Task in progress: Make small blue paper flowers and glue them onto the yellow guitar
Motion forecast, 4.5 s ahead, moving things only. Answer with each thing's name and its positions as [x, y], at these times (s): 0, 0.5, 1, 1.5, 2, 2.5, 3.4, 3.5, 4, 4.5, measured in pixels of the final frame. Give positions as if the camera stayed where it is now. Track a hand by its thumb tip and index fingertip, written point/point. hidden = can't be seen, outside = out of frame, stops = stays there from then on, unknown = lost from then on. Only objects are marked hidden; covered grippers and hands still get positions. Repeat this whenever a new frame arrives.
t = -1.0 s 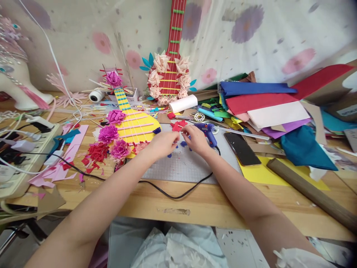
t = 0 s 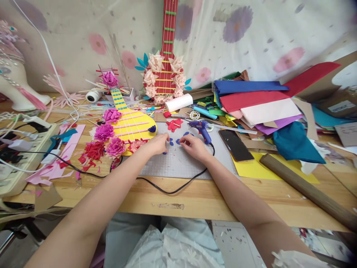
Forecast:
blue hot glue gun: [201, 128] [201, 128] [201, 128] [201, 128] [201, 128] [204, 127] [207, 121] [206, 124] [193, 133] [190, 134]
small blue paper petal: [165, 153] [170, 142] [178, 141] [179, 139] [180, 140] [172, 136] [165, 134] [166, 134] stops
left hand: [166, 150]/[169, 142] [170, 148]/[172, 141] [181, 136]/[176, 136] [179, 137]/[176, 137] [180, 140]/[178, 138] [172, 137]/[171, 137] [167, 133]/[164, 135] [168, 134]/[164, 136] [168, 136]/[166, 137] [168, 137]/[167, 138]
right hand: [182, 143]/[180, 143] [182, 143]/[180, 143] [179, 141]/[181, 133] [181, 140]/[182, 134] [180, 139]/[182, 133] [204, 133]/[206, 134] [201, 129]/[211, 124] [198, 130]/[204, 126] [187, 136]/[190, 140] [184, 137]/[188, 142]

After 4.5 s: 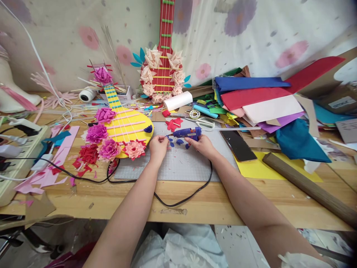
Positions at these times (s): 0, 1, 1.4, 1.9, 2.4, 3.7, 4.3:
blue hot glue gun: [190, 134] [189, 135] [203, 127] stops
small blue paper petal: [167, 137] [166, 137] [167, 135] [165, 132] [166, 132] [151, 133] [150, 132]
left hand: [168, 137]/[166, 138] [167, 137]/[166, 138] [168, 135]/[166, 137] [166, 135]/[165, 134] [166, 135]/[166, 134] [148, 129]/[150, 113] [146, 134]/[150, 116]
right hand: [184, 138]/[188, 143] [184, 140]/[189, 145] [195, 130]/[197, 134] [199, 133]/[208, 132] [167, 135]/[170, 133] [150, 135]/[156, 132] [149, 133]/[155, 130]

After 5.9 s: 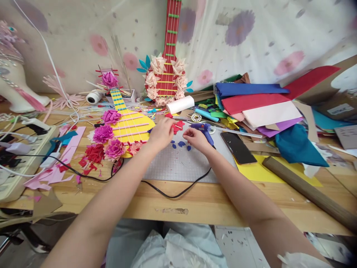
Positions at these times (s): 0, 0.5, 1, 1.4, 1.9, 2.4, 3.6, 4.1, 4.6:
blue hot glue gun: [204, 130] [204, 130] [204, 130] [205, 128] [193, 136] [191, 138] [204, 131] [207, 131] [208, 132]
left hand: [170, 129]/[176, 124] [172, 142]/[172, 141] [170, 139]/[169, 139] [170, 139]/[169, 137] [169, 140]/[167, 137] [169, 140]/[166, 137] [169, 140]/[166, 136] [171, 143]/[167, 132] [174, 145]/[174, 132]
right hand: [183, 136]/[184, 136] [192, 140]/[193, 142] [207, 141]/[211, 142] [198, 133]/[200, 135] [187, 141]/[189, 143] [186, 142]/[188, 142] [198, 135]/[200, 136] [204, 143]/[211, 143] [180, 143]/[175, 139]

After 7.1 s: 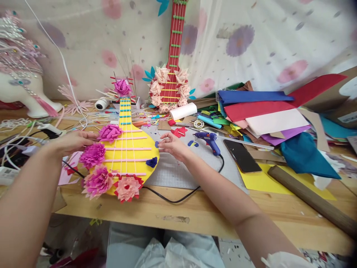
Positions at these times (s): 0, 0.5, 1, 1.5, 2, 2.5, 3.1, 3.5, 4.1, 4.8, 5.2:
yellow paper guitar with flowers: [127, 146] [115, 133] [156, 128] [164, 124] [166, 126] [166, 124] [167, 127] stops
small blue paper petal: [157, 144] [148, 137] [174, 133] [178, 128] [171, 138] [171, 140] [166, 142] [164, 141] [162, 143] hidden hidden
left hand: [97, 146]/[102, 139] [88, 133]/[89, 124] [143, 113]/[145, 108] [152, 111]/[154, 107] [149, 123]/[154, 121] [169, 150]/[169, 145] [161, 145]/[162, 145] stops
right hand: [158, 145]/[163, 138] [148, 139]/[154, 131] [175, 134]/[181, 128] [178, 128]/[184, 125] [172, 139]/[176, 137] [172, 140]/[176, 140] [169, 143]/[171, 143] [166, 142]/[169, 142] [164, 143]/[167, 144] [167, 144]/[165, 137] [165, 144]/[161, 135]

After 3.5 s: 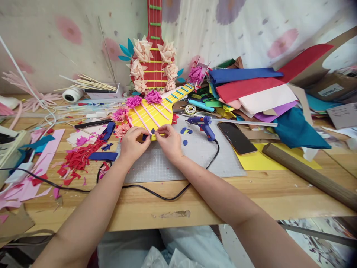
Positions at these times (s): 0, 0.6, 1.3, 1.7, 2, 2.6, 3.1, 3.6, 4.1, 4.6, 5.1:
small blue paper petal: hidden hidden hidden hidden hidden hidden [175, 140] [169, 139] stops
left hand: [148, 136]/[149, 136] [148, 136]/[148, 137] [147, 136]/[148, 135] [147, 136]/[148, 136] [145, 135]/[147, 134] [138, 133]/[140, 127] [173, 145]/[177, 139] [168, 147]/[171, 135] [166, 145]/[168, 132] [167, 143]/[167, 133] [168, 141]/[166, 135]
right hand: [156, 132]/[159, 132] [153, 133]/[157, 134] [157, 135]/[153, 126] [155, 135]/[149, 124] [155, 136]/[149, 125] [168, 136]/[164, 124] [187, 139]/[185, 136] [178, 142]/[174, 137] [173, 142]/[169, 134] [174, 142]/[171, 131] [171, 140]/[171, 131]

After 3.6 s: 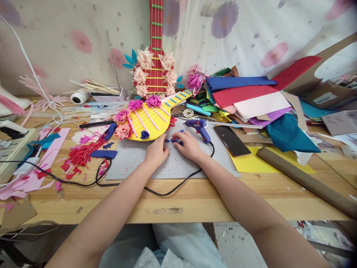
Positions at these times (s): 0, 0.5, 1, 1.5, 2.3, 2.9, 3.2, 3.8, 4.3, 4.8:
blue hot glue gun: [199, 127] [199, 127] [199, 127] [199, 127] [200, 126] [188, 135] [186, 136] [184, 136] [184, 136] [199, 124]
left hand: [166, 148]/[168, 136] [164, 146]/[166, 134] [165, 144]/[164, 134] [166, 142]/[164, 137] [164, 139]/[158, 136] [163, 140]/[154, 135] stops
right hand: [175, 143]/[171, 138] [171, 143]/[167, 135] [171, 143]/[168, 133] [169, 141]/[168, 133] [196, 130]/[202, 130] [182, 140]/[187, 143] [180, 141]/[184, 142] [180, 141]/[182, 143] [180, 142]/[181, 142] [192, 127]/[196, 131]

